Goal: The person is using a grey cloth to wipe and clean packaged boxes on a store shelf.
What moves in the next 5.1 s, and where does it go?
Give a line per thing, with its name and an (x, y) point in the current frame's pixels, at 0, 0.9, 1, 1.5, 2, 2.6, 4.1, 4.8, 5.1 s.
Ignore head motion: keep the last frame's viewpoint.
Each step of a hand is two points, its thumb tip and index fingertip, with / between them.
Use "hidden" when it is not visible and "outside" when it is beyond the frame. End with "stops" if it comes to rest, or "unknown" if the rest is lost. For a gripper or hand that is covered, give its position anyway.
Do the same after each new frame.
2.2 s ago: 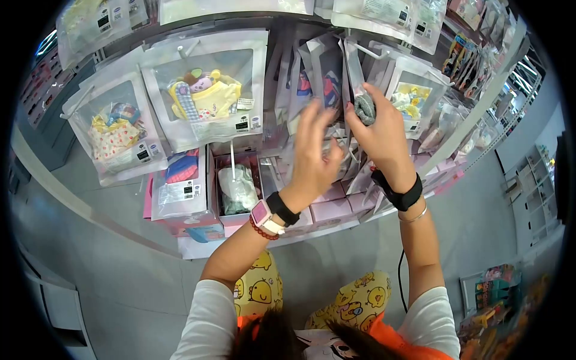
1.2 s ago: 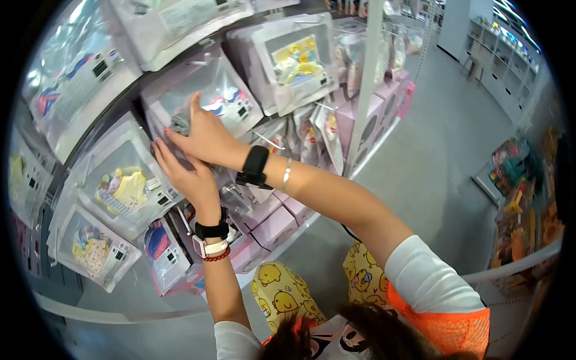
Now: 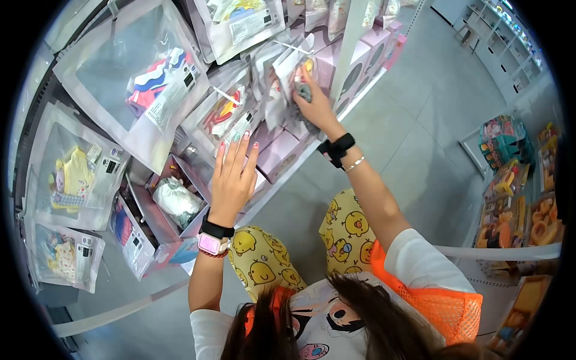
grey cloth: (303, 92) (278, 117) (278, 123) (279, 162) (277, 219) (301, 209) (315, 249) (312, 220) (312, 215)
pink box with round window: (255, 184) (255, 184) (255, 184) (255, 184) (255, 184) (249, 194) (269, 237) (288, 248) (288, 241)
left hand: (249, 167)/(255, 142) (220, 141)/(214, 149) (211, 140)/(207, 147) (206, 145)/(197, 144) (267, 219)/(261, 207) (271, 186)/(251, 165) (273, 233)/(260, 216) (280, 232)/(275, 225) (272, 223)/(269, 214)
right hand: (297, 91)/(305, 67) (272, 119)/(288, 86) (273, 124)/(287, 91) (273, 161)/(281, 131) (282, 221)/(283, 214) (296, 213)/(291, 206) (319, 256)/(314, 254) (297, 225)/(292, 215) (298, 218)/(293, 209)

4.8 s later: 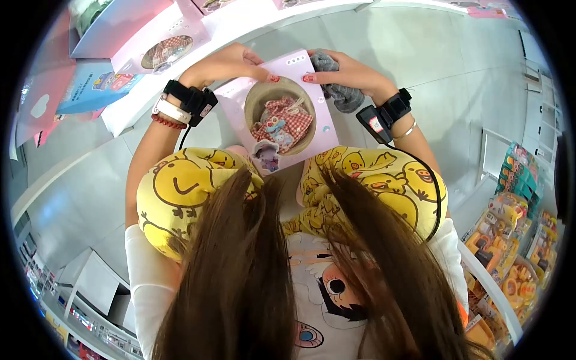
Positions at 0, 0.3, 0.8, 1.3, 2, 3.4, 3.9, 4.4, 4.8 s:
grey cloth: (337, 83) (343, 73) (364, 25) outside (245, 48) (233, 29) (249, 78) (253, 88) (265, 130)
pink box with round window: (277, 112) (283, 98) (270, 35) (258, 34) (266, 14) outside outside (248, 1) (250, 26)
left hand: (268, 76)/(259, 66) (261, 52)/(258, 43) (243, 56)/(230, 22) (265, 72)/(238, 27) (247, 82)/(217, 45) (262, 67)/(222, 19) (249, 33)/(206, 13) (233, 26)/(199, 3) (185, 12)/(209, 10)
right hand: (308, 77)/(301, 59) (318, 64)/(309, 50) (334, 27)/outside (292, 17)/outside (235, 92)/(205, 76) (266, 57)/(247, 28) (266, 92)/(241, 66) (266, 99)/(237, 75) (272, 135)/(247, 121)

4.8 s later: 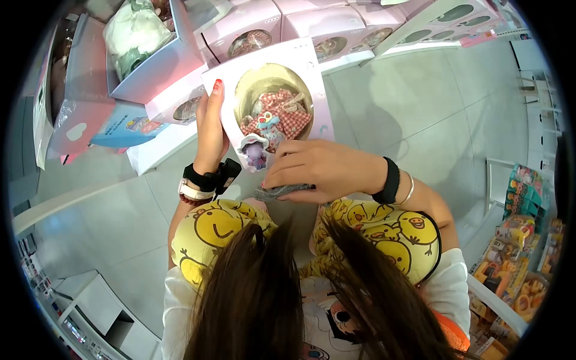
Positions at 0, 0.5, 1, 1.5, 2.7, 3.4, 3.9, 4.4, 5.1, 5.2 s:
grey cloth: (284, 191) (299, 199) (314, 192) (318, 190) (329, 201) (330, 210) stops
pink box with round window: (271, 103) (274, 102) (264, 102) (262, 100) (196, 113) (282, 109) (278, 107) stops
left hand: (216, 81)/(235, 79) (215, 84)/(242, 77) (218, 100)/(216, 82) (207, 91)/(218, 81) (226, 92)/(276, 97) (231, 91)/(248, 88) (229, 99)/(230, 86) (226, 97)/(232, 87) (231, 110)/(221, 86) (231, 112)/(221, 86)
right hand: (289, 194)/(270, 183) (298, 212)/(279, 201) (310, 193)/(296, 177) (298, 180)/(300, 169) (301, 193)/(316, 188) (300, 205)/(309, 199) stops

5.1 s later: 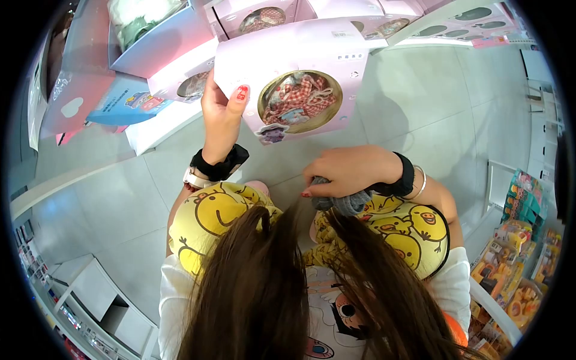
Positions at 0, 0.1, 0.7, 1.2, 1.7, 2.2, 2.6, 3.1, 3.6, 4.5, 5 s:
grey cloth: (340, 199) (340, 200) (341, 200) (343, 203) (342, 203) (342, 201) (347, 62) (360, 118) (321, 137) (276, 80) (307, 163)
pink box with round window: (292, 83) (291, 82) (286, 85) (298, 95) (304, 104) (294, 98) (300, 96) (294, 97) (291, 88) (320, 55) (312, 63)
left hand: (242, 84)/(231, 59) (242, 85)/(231, 59) (231, 71)/(236, 58) (247, 65)/(262, 65) (260, 78)/(260, 65) (246, 72)/(258, 66) (246, 63)/(269, 62) (243, 63)/(263, 63) (243, 70)/(258, 74) (284, 101)/(258, 56) (275, 110)/(276, 89)
right hand: (307, 192)/(318, 185) (307, 192)/(317, 185) (307, 194)/(317, 186) (309, 197)/(320, 188) (310, 197)/(319, 189) (315, 207)/(313, 185) (336, 58)/(339, 35) (360, 123)/(340, 109) (336, 144)/(322, 133) (299, 108)/(288, 86) (323, 170)/(306, 159)

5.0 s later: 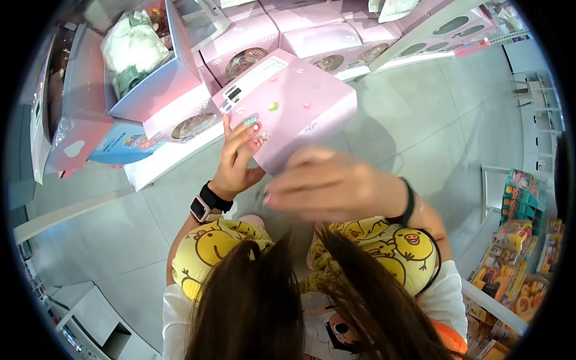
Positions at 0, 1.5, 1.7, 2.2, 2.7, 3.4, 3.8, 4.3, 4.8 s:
grey cloth: (281, 203) (331, 113) (356, 133) (348, 125) (330, 138) (340, 134) (317, 48) (322, 79) (324, 66)
pink box with round window: (286, 108) (315, 152) (295, 142) (265, 87) (258, 71) stops
left hand: (259, 151)/(256, 134) (267, 182)/(281, 180) (259, 172)/(267, 146) (251, 117)/(228, 87) (244, 127)/(240, 140) (276, 126)/(277, 99) (303, 93)/(317, 62) (312, 101)/(321, 64) (315, 102)/(322, 63)
right hand: (297, 208)/(279, 201) (325, 113)/(316, 104) (344, 145)/(327, 133) (334, 117)/(329, 106) (316, 135)/(310, 124) (326, 120)/(325, 109) (317, 46)/(320, 32) (321, 50)/(311, 38) (327, 40)/(322, 30)

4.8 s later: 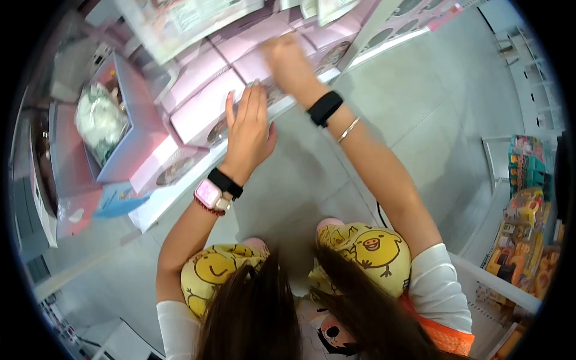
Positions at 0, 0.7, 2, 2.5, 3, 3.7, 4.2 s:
grey cloth: (266, 87) (263, 70) (306, 42) (338, 53) hidden hidden (325, 73)
right hand: (269, 58)/(263, 50) (264, 81)/(252, 69) (311, 40)/(304, 29) (338, 38)/(334, 27) (338, 36)/(339, 29) (302, 33)/(299, 26) (319, 56)/(311, 41)

